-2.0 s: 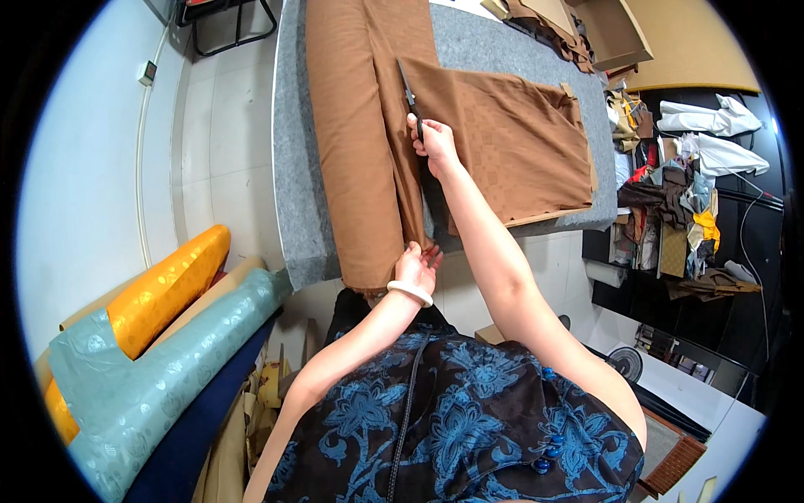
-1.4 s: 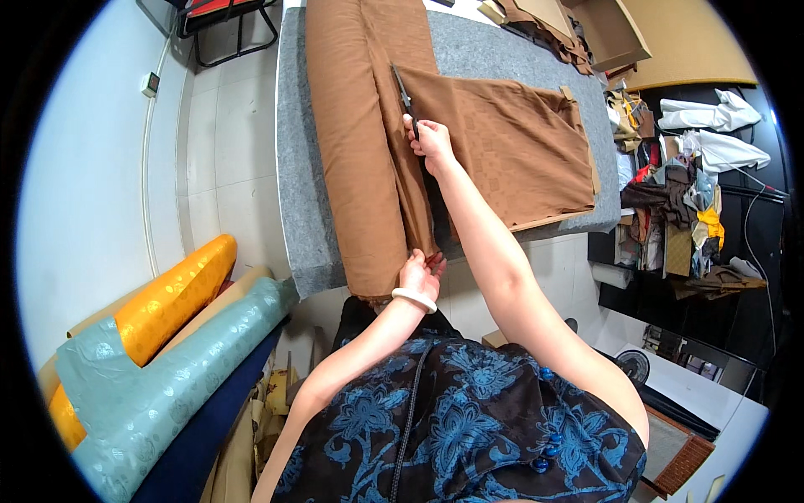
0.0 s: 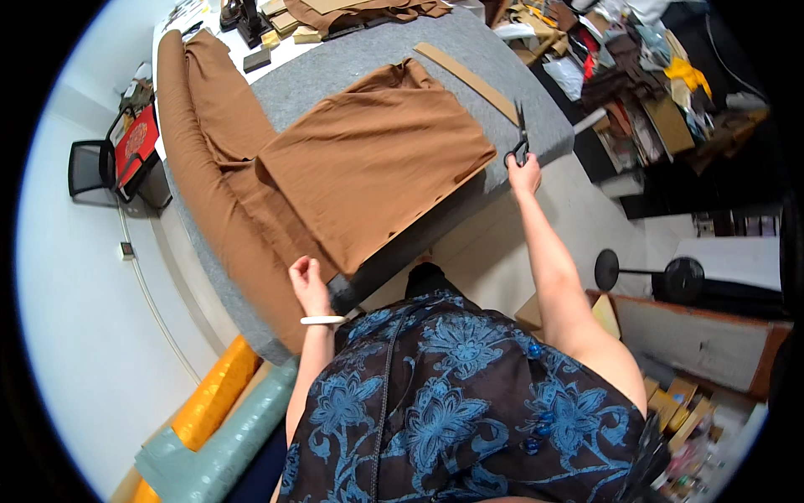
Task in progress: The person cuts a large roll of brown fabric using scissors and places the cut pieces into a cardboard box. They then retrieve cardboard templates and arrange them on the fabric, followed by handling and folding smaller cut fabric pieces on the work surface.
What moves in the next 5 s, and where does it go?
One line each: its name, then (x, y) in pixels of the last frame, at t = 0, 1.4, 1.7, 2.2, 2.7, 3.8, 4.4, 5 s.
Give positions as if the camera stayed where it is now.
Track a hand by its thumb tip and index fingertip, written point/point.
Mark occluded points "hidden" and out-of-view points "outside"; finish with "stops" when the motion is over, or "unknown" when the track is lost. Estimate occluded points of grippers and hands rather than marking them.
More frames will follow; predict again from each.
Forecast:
black-handled scissors: (521, 138) (503, 120) stops
large cut piece of brown fabric: (377, 157) (388, 114) (363, 151) (392, 154) (387, 166) (390, 138) stops
left hand: (308, 261)/(307, 260) (424, 195)/(416, 198) (364, 206)/(359, 205) (248, 263)/(253, 269) (314, 296)/(308, 294) (396, 164)/(407, 160) (402, 161)/(412, 159) (377, 125)/(385, 119)
right hand: (506, 155)/(523, 155) (441, 110)/(449, 111) (380, 179)/(376, 170) (501, 112)/(504, 106) (505, 162)/(498, 157) (401, 138)/(401, 122) (409, 123)/(394, 121) (452, 178)/(447, 170)

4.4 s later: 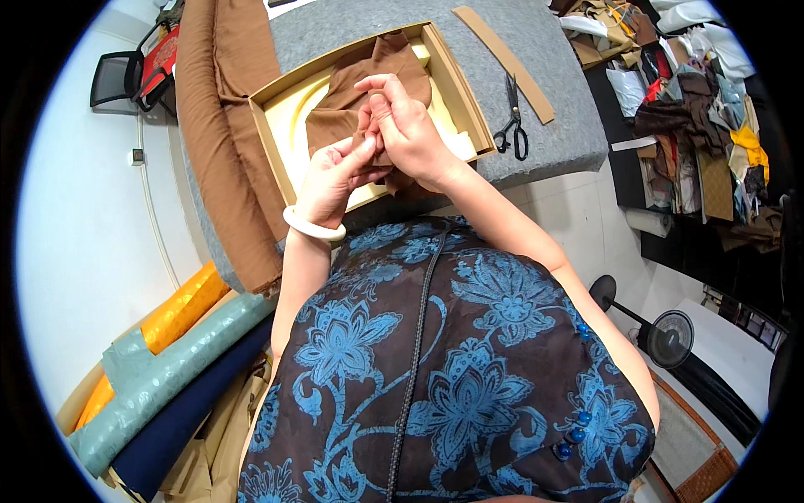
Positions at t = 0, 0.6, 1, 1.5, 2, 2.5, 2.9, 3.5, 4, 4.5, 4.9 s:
large cut piece of brown fabric: (358, 107) (374, 100) (344, 36) (296, 1) (362, 132) (354, 136) (361, 125) (370, 134) (351, 132) (342, 73) (334, 58)
left hand: (361, 139)/(378, 137) (326, 100)/(343, 93) (132, 68)/(146, 40) (138, 20)/outside (277, 238)/(285, 223) (277, 204)/(295, 197) (285, 118)/(290, 119) (367, 90)/(351, 50) (355, 84)/(354, 77) (230, 76)/(231, 63) (233, 50)/(230, 43)
right hand: (375, 99)/(362, 93) (446, 161)/(442, 150) outside outside (492, 158)/(471, 144) (459, 137)/(451, 132) (399, 72)/(409, 68) (394, 72)/(404, 55) (410, 148)/(417, 126) (464, 59)/(469, 45) outside

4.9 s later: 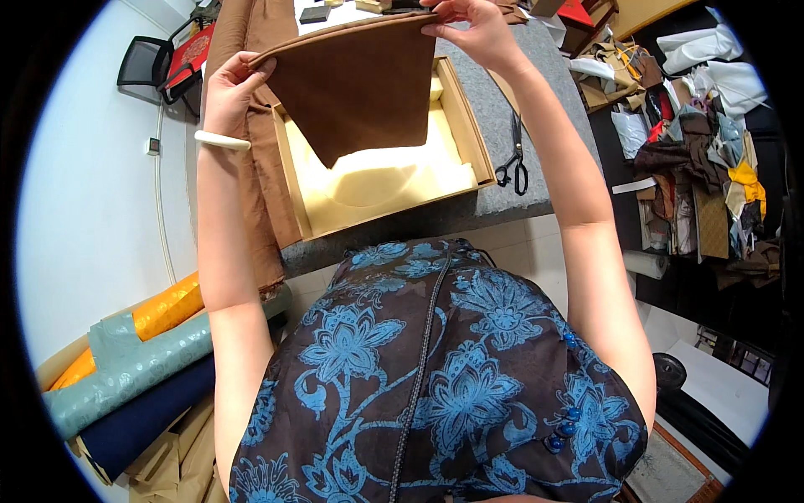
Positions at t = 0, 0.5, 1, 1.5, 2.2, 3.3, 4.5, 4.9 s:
large roll of brown fabric: (251, 176) (251, 176) (251, 176) (251, 176) (208, 169) (197, 155) (233, 143) (233, 143)
large cut piece of brown fabric: (358, 88) (364, 151) (365, 156) stops
left hand: (269, 65)/(267, 57) (314, 216)/(315, 208) (313, 162)/(304, 153) (368, 206)/(357, 186) (265, 258)/(235, 253) (220, 237)/(222, 233) (308, 283)/(313, 274) (401, 279)/(406, 287)
right hand: (427, 29)/(425, 2) (446, 178)/(444, 166) (407, 127)/(410, 108) (411, 156)/(422, 139) (292, 299)/(293, 279) (261, 279)/(288, 257) (380, 343)/(389, 341) (411, 334)/(420, 328)

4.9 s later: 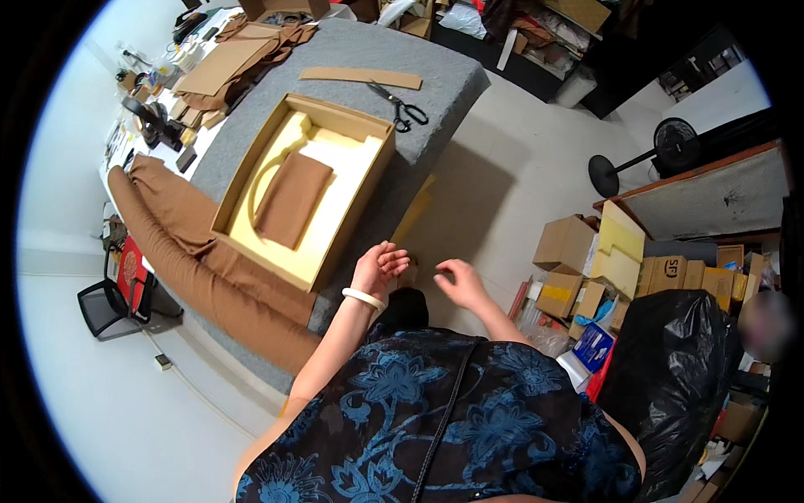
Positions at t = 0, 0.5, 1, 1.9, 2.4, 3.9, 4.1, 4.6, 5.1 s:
black-handled scissors: (397, 106) (397, 106) (397, 106) (397, 106) (389, 102) (363, 116) stops
cardboard template strip: (362, 77) (362, 77) (358, 88) (416, 57) (399, 56) (380, 69) stops
left hand: (384, 243)/(396, 246) (431, 133)/(432, 132) (363, 79)/(343, 97) (430, 54)/(420, 62) (400, 93)/(384, 102) (428, 40)/(413, 35) (434, 48)/(422, 46) (399, 25)/(395, 27) (407, 9)/(406, 11)
right hand: (440, 280)/(442, 269) (495, 206)/(497, 199) (532, 155)/(531, 152) (467, 59)/(455, 68) (445, 77)/(442, 68) (469, 14)/(467, 13) (444, 2)/(441, 1) outside outside

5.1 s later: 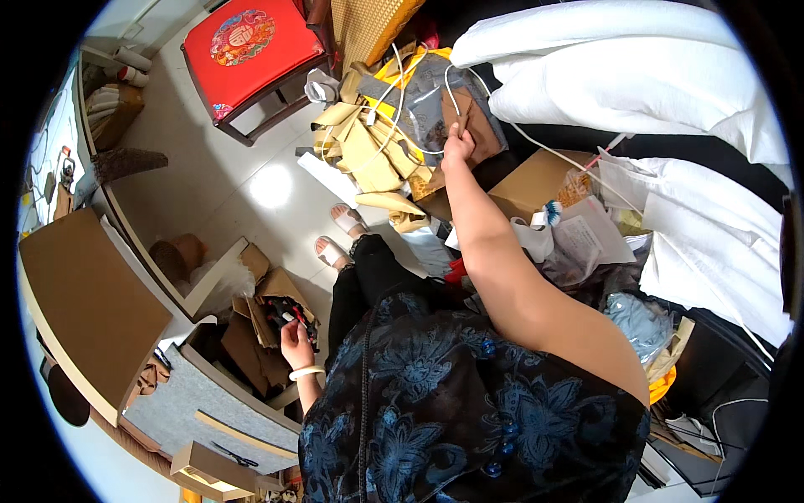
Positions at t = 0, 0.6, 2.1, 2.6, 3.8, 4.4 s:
brown fabric scrap: (467, 123) (375, 123) (208, 335) (209, 338) (271, 496) (223, 487)
stack of small brown fabric pieces: hidden hidden (45, 233) hidden (241, 451) (243, 476)
left hand: (300, 325)/(297, 323) (291, 282)/(288, 271) (243, 346)/(247, 341) (238, 337)/(240, 335) (277, 497)/(273, 492) (256, 422)/(255, 419)
right hand: (452, 122)/(449, 128) (390, 126)/(391, 138) (65, 211)/(72, 200) unknown

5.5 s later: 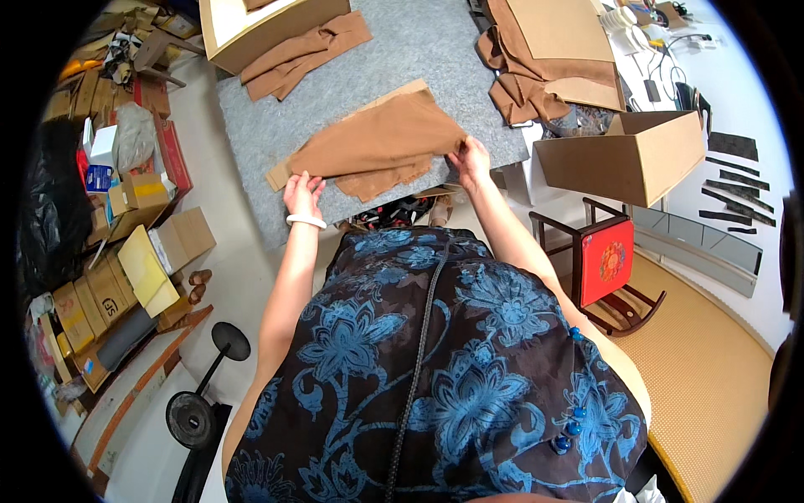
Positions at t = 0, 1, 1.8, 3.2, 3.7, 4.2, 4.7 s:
cardboard template strip: (352, 118) (352, 118) (352, 118) (339, 127) (338, 122) (300, 90) (303, 92)
stack of small brown fabric pieces: (383, 180) (383, 180) (383, 180) (373, 154) (457, 143) stops
long brown fabric strip: (383, 136) (401, 130) (343, 61) (347, 74) (347, 74) (347, 74) (336, 93)
left hand: (306, 171)/(304, 174) (348, 150)/(350, 158) (145, 167)/(146, 168) (302, 182)/(282, 164) (281, 171)/(263, 150) (221, 136)/(217, 138) (227, 135)/(226, 137)
right hand: (470, 134)/(466, 133) (369, 173)/(370, 169) (561, 15)/(561, 15) (407, 148)/(409, 125) (432, 112)/(426, 79) (372, 76)/(362, 53) (373, 72)/(362, 48)

